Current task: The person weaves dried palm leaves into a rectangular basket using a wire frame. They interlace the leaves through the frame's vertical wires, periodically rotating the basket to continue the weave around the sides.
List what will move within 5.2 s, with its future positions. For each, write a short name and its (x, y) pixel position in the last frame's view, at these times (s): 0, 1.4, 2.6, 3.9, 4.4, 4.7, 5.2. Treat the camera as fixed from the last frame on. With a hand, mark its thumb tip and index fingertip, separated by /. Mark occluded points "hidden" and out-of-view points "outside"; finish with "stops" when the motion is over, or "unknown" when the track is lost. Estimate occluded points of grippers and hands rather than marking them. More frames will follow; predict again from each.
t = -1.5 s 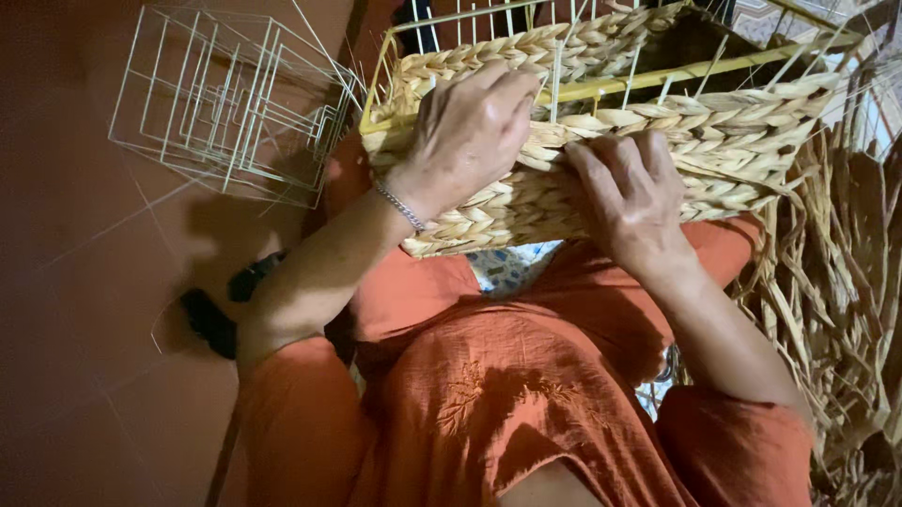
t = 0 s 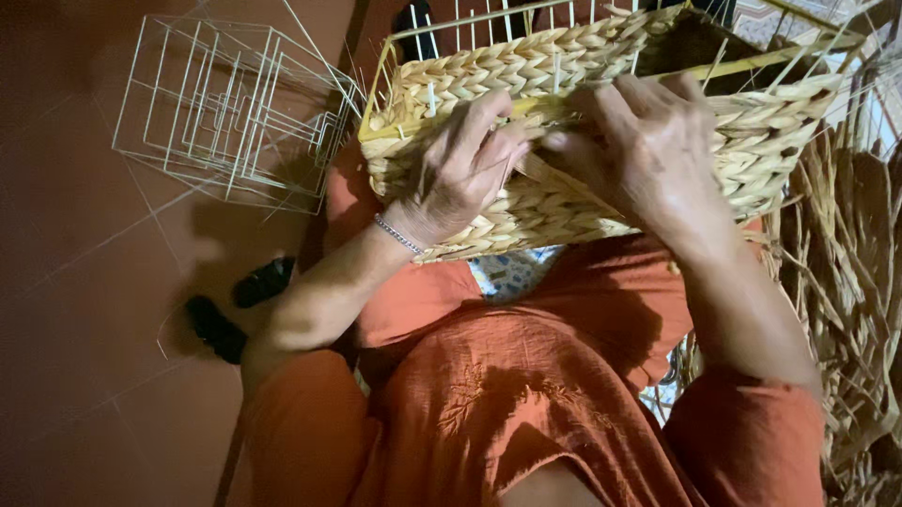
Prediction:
woven rectangular wire-frame basket: (592, 130) (542, 181) (575, 142) (584, 125) (589, 127) (588, 127) (579, 134)
bunch of dried palm leaf strands: (592, 176) (570, 216) (594, 179) (612, 134) (637, 135) (631, 117) (621, 146)
left hand: (522, 142)/(512, 133) (435, 144)/(433, 139) (493, 150)/(491, 146) (511, 102)/(518, 58) (522, 156)/(547, 124) (543, 135)/(540, 123) (544, 106)/(538, 105)
right hand: (560, 127)/(601, 115) (778, 282)/(786, 283) (705, 164)/(703, 163) (571, 176)/(586, 167) (570, 129)/(589, 126) (595, 111)/(621, 104) (626, 140)/(638, 137)

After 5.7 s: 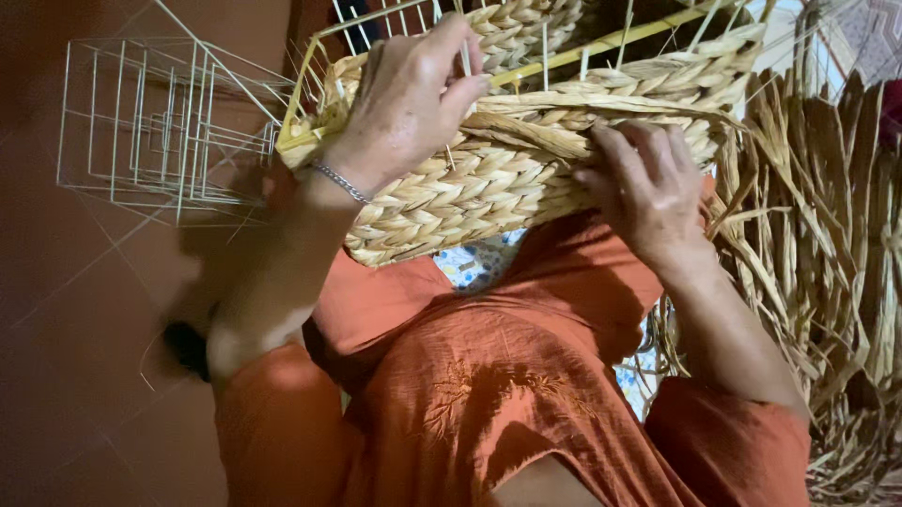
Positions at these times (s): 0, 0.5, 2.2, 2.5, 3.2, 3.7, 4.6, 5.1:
woven rectangular wire-frame basket: (514, 120) (516, 120) (538, 109) (523, 101) (531, 118) (531, 121) (528, 119) (519, 106)
bunch of dried palm leaf strands: (592, 124) (593, 139) (627, 49) (559, 64) (568, 115) (576, 122) (521, 128) (522, 137)
left hand: (481, 77)/(471, 63) (483, 112)/(501, 92) (383, 91)/(383, 66) outside (508, 136)/(542, 116) (518, 123)/(512, 133) (453, 74)/(460, 82) (464, 64)/(458, 43)
right hand: (581, 165)/(602, 129) (622, 173)/(628, 167) (571, 106)/(577, 106) (532, 105)/(545, 98) (505, 163)/(526, 117) (582, 168)/(615, 115) (532, 161)/(554, 131) (528, 142)/(543, 127)

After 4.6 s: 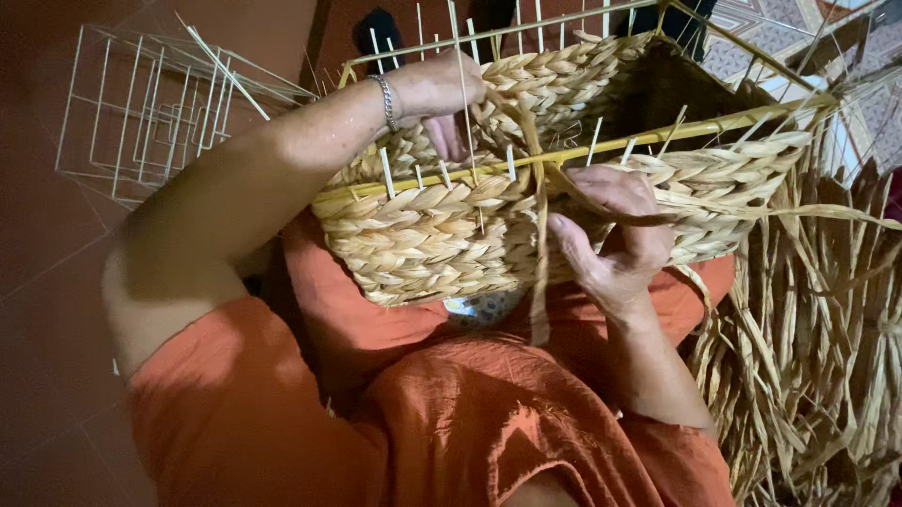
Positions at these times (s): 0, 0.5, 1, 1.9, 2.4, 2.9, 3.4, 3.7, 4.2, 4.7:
woven rectangular wire-frame basket: (550, 162) (548, 158) (544, 159) (550, 167) (552, 163) (553, 166) (557, 161) (546, 154) (540, 150) (519, 153)
bunch of dried palm leaf strands: (543, 169) (544, 179) (551, 201) (573, 105) (598, 94) (606, 119) (627, 118) (594, 90) (610, 156) (610, 190)
left hand: (480, 106)/(484, 112) (493, 100)/(489, 77) (500, 140)/(519, 142) (555, 145)/(534, 152) (565, 148)/(575, 130) (554, 152)/(586, 160) (572, 151)/(618, 124) (490, 55)/(504, 30) (358, 143)/(359, 155) (332, 103)/(333, 118)
right hand: (554, 209)/(579, 186) (552, 191)/(569, 181) (547, 192)/(564, 181) (529, 200)/(533, 184) (584, 225)/(582, 204) (600, 180)/(612, 156) (587, 167)/(596, 157) (607, 159)/(606, 149) (576, 114)/(568, 107) (611, 197)/(567, 172)

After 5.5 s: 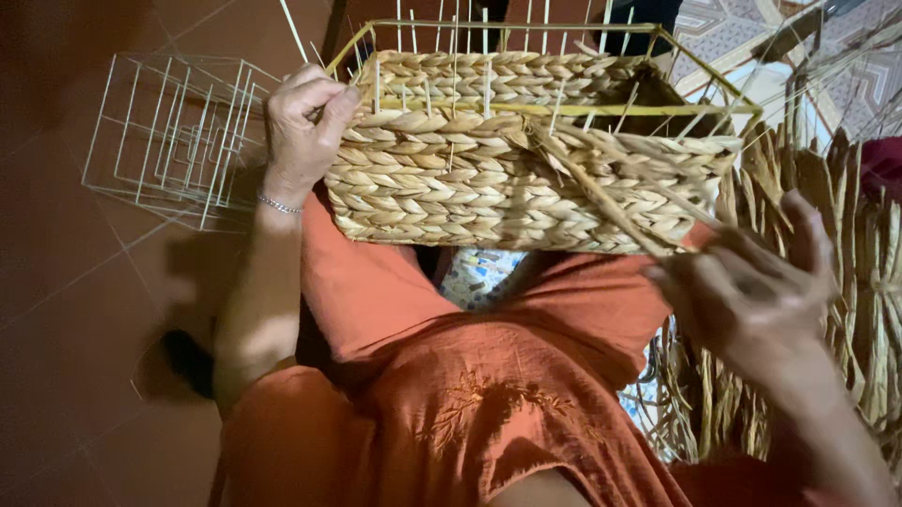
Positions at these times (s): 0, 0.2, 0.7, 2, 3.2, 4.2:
woven rectangular wire-frame basket: (528, 141) (525, 138) (529, 144) (531, 137) (524, 179) (526, 143)
bunch of dried palm leaf strands: (613, 197) (640, 178) (642, 179) (666, 180) (584, 244) (608, 171)
left hand: (353, 89)/(351, 105) (355, 87)/(355, 90) (524, 139)/(522, 109) (535, 140)/(536, 144) (497, 156)/(505, 133) (525, 165)/(527, 161)
right hand: (714, 224)/(730, 229) (776, 237)/(792, 232) (574, 197)/(580, 166) (586, 127)/(605, 137) (673, 226)/(686, 229) (608, 171)/(621, 176)

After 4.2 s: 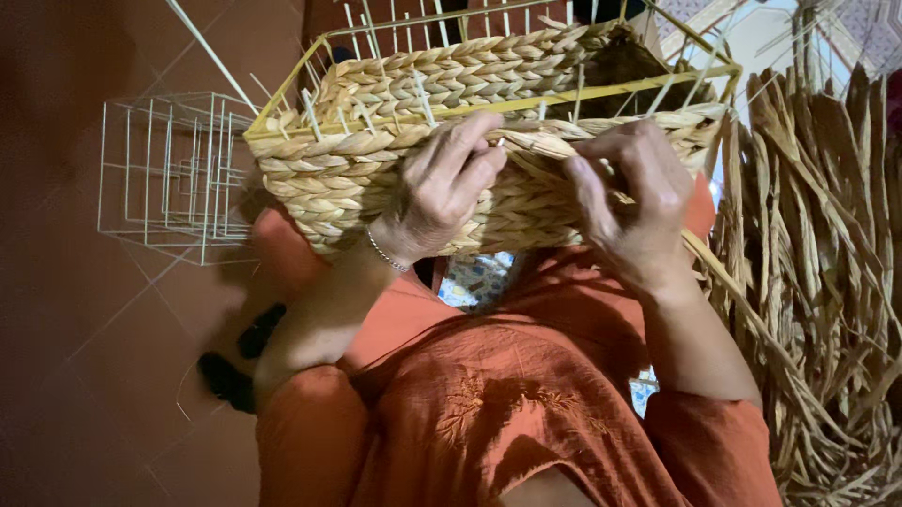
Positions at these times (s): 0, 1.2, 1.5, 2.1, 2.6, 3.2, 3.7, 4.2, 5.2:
bunch of dried palm leaf strands: (578, 152) (610, 153) (621, 154) (612, 156) (638, 164) (638, 160) (653, 139) (665, 159) (653, 152)
left hand: (491, 157)/(490, 153) (528, 111)/(549, 89) (510, 157)/(549, 117) (530, 138)/(538, 132) (537, 99)/(542, 83) (546, 125)/(574, 106) (550, 146)/(581, 93) (543, 150)/(578, 115) (563, 79)/(581, 56)
right hand: (578, 151)/(591, 155) (573, 181)/(576, 161) (572, 135)/(574, 128) (592, 124)/(636, 124) (702, 169)/(713, 163) (629, 189)/(621, 175) (643, 105)/(658, 102) (600, 144)/(628, 129) (626, 141)/(668, 132)

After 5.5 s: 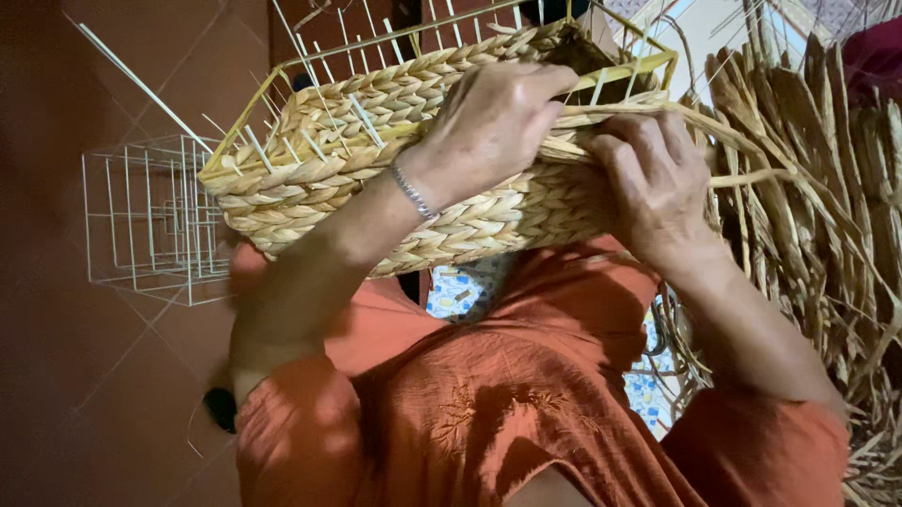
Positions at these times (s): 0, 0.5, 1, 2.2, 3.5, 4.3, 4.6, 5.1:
bunch of dried palm leaf strands: (641, 130) (638, 123) (633, 132) (658, 120) (650, 126) (660, 126) (668, 129) (664, 100)
left hand: (537, 97)/(559, 94) (551, 153)/(570, 85) (543, 139)/(522, 149) (551, 84)/(533, 66) (573, 126)/(575, 94) (540, 82)/(566, 71) (562, 112)/(612, 75) (598, 122)/(613, 78)
right hand: (595, 158)/(595, 138) (600, 97)/(605, 97) (580, 108)/(625, 111) (796, 110)/(800, 110) (601, 107)/(638, 90) (599, 164)/(642, 138) (642, 183)/(648, 145) (679, 58)/(674, 59)

